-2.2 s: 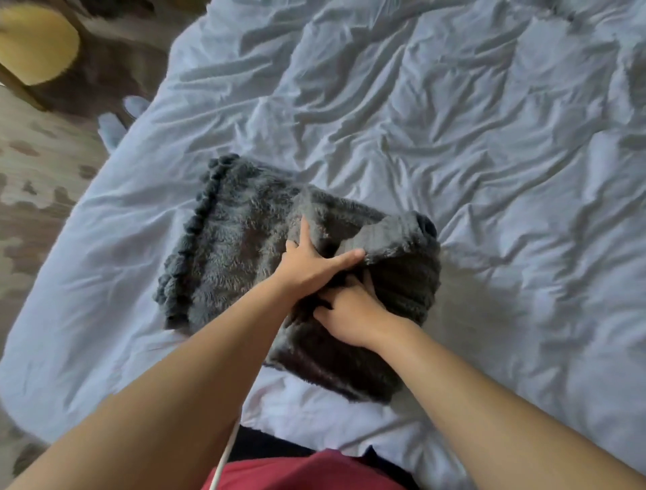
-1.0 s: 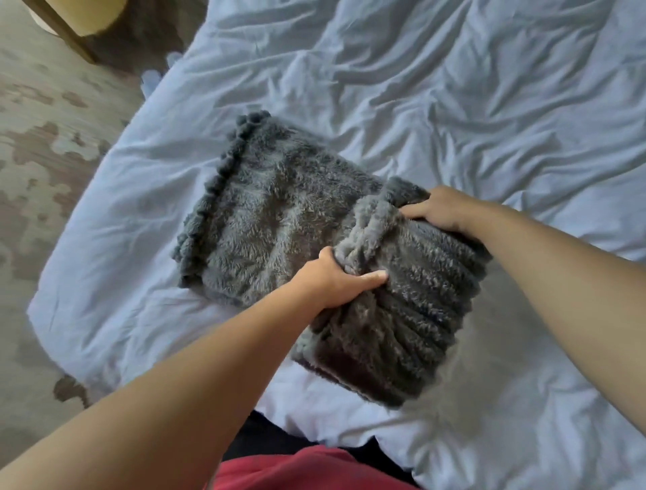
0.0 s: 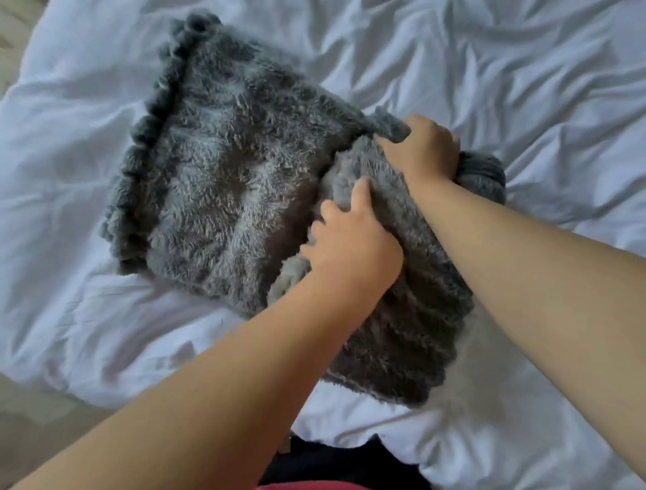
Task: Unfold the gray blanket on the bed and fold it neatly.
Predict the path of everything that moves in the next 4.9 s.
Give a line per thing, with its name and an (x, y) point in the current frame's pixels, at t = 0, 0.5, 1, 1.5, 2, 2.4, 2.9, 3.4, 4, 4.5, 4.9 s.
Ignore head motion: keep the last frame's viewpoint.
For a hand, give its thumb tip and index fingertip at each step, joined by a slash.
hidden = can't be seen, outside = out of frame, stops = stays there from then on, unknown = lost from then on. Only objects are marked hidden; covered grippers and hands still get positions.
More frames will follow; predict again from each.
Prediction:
gray ribbed fuzzy blanket: (303, 207) (319, 210) (339, 226) (310, 215) (184, 166) (108, 163) (182, 176) (215, 168) (219, 167) (221, 176) (221, 182)
left hand: (374, 233)/(359, 172) (419, 235)/(369, 180) (437, 269)/(402, 217) (356, 232)/(346, 217) (120, 201)/(122, 209) (36, 160)/(64, 153) (113, 204)/(78, 167) (162, 187)/(141, 174) (152, 180)/(128, 165) (153, 217)/(138, 267) (115, 180)/(147, 206)
right hand: (375, 129)/(401, 142) (489, 239)/(474, 261) (460, 280)/(434, 290) (383, 232)/(391, 242) (51, 109)/(124, 133) (49, 140)/(8, 143) (146, 100)/(132, 60) (211, 103)/(201, 75) (209, 89)/(199, 63) (249, 94)/(261, 88) (269, 116)/(276, 143)

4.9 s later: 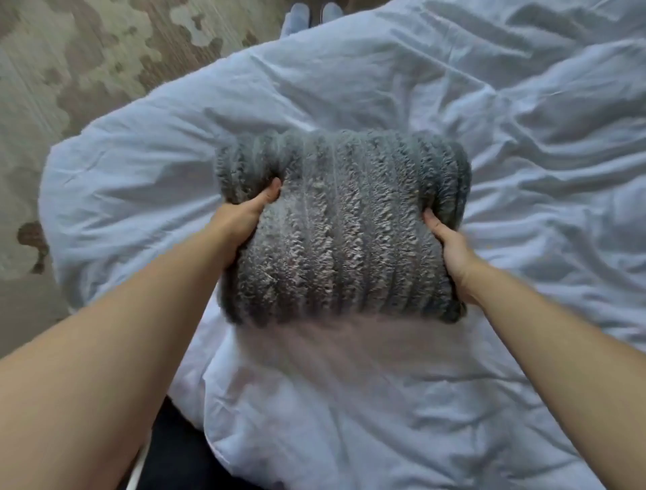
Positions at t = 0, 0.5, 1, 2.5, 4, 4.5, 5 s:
gray ribbed fuzzy blanket: (345, 227) (342, 243) (338, 241) (347, 249) (350, 273) (352, 282) (344, 273)
left hand: (289, 180)/(271, 199) (349, 186)/(350, 136) (315, 186)/(300, 151) (292, 210)/(257, 144) (290, 219)/(285, 216) (362, 230)/(357, 173) (315, 206)/(311, 172)
right hand: (418, 212)/(400, 228) (422, 250)/(427, 278) (368, 203)/(396, 169) (421, 219)/(469, 192) (441, 280)/(414, 287) (456, 265)/(511, 263) (393, 237)/(417, 208)

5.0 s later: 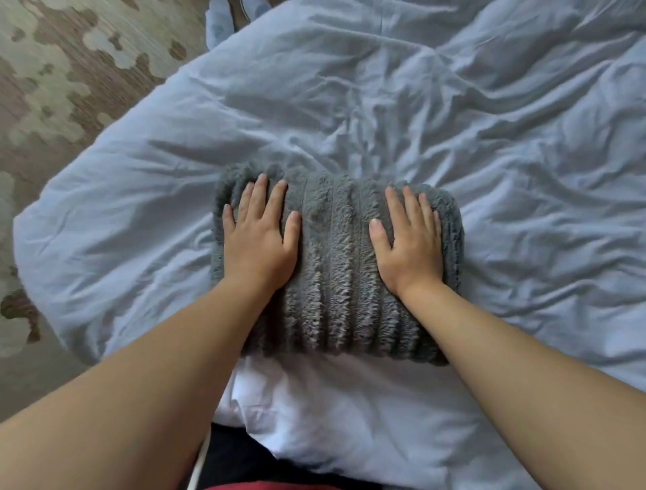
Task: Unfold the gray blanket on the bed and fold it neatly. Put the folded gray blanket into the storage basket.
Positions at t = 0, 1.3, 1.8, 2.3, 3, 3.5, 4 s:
gray ribbed fuzzy blanket: (338, 266) (343, 283) (340, 272) (339, 263) (339, 259) (338, 262) (253, 346)
left hand: (294, 212)/(281, 179) (242, 270)/(302, 311) unknown
right hand: (374, 221)/(388, 187) (455, 288)/(403, 320) unknown

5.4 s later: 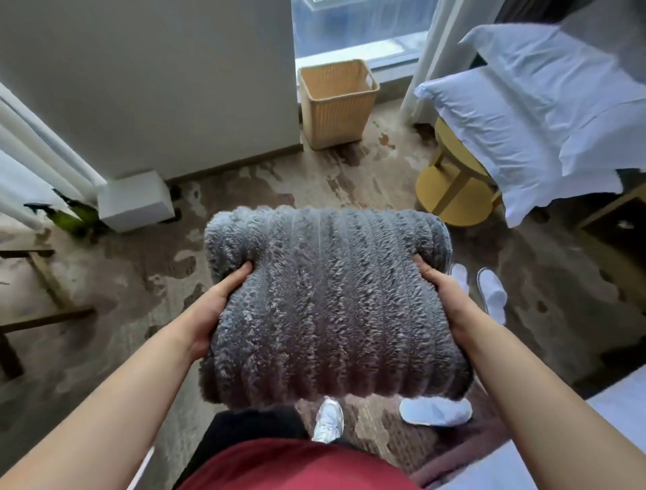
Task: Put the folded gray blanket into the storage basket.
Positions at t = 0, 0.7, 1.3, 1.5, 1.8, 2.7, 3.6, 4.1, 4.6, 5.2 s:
gray ribbed fuzzy blanket: (331, 303) (364, 78) (370, 4) (361, 5) (354, 15) (338, 93) (336, 87) (336, 110) (336, 119) (336, 105)
left hand: (254, 271)/(277, 288) (324, 52)/(334, 66) outside/(341, 6) outside/(336, 7) (325, 5)/(333, 15) (316, 86)/(319, 90) (326, 83)/(316, 82) (325, 106)/(317, 106) (324, 115)/(317, 113) (326, 101)/(319, 99)
right hand: (411, 261)/(405, 263) (421, 64)/(411, 71) outside outside/(380, 3) (379, 4)/(374, 12) (352, 78)/(354, 94) (339, 82)/(347, 79) (340, 105)/(342, 102) (339, 113)/(340, 111) (342, 100)/(344, 97)

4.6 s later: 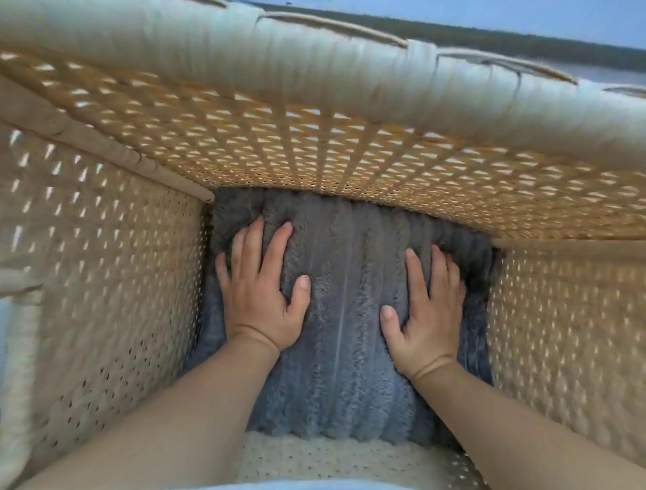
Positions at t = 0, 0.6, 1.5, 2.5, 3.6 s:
gray ribbed fuzzy blanket: (346, 315) (357, 345) (344, 308) (358, 339) (357, 367)
left hand: (301, 269)/(282, 223) (308, 290)/(280, 228) (279, 281)/(222, 299) (302, 247)/(218, 205) (258, 240)/(218, 215)
right hand: (383, 290)/(406, 250) (421, 318)/(455, 258) (395, 326)/(432, 347) (408, 321)/(495, 250) (461, 336)/(531, 256)

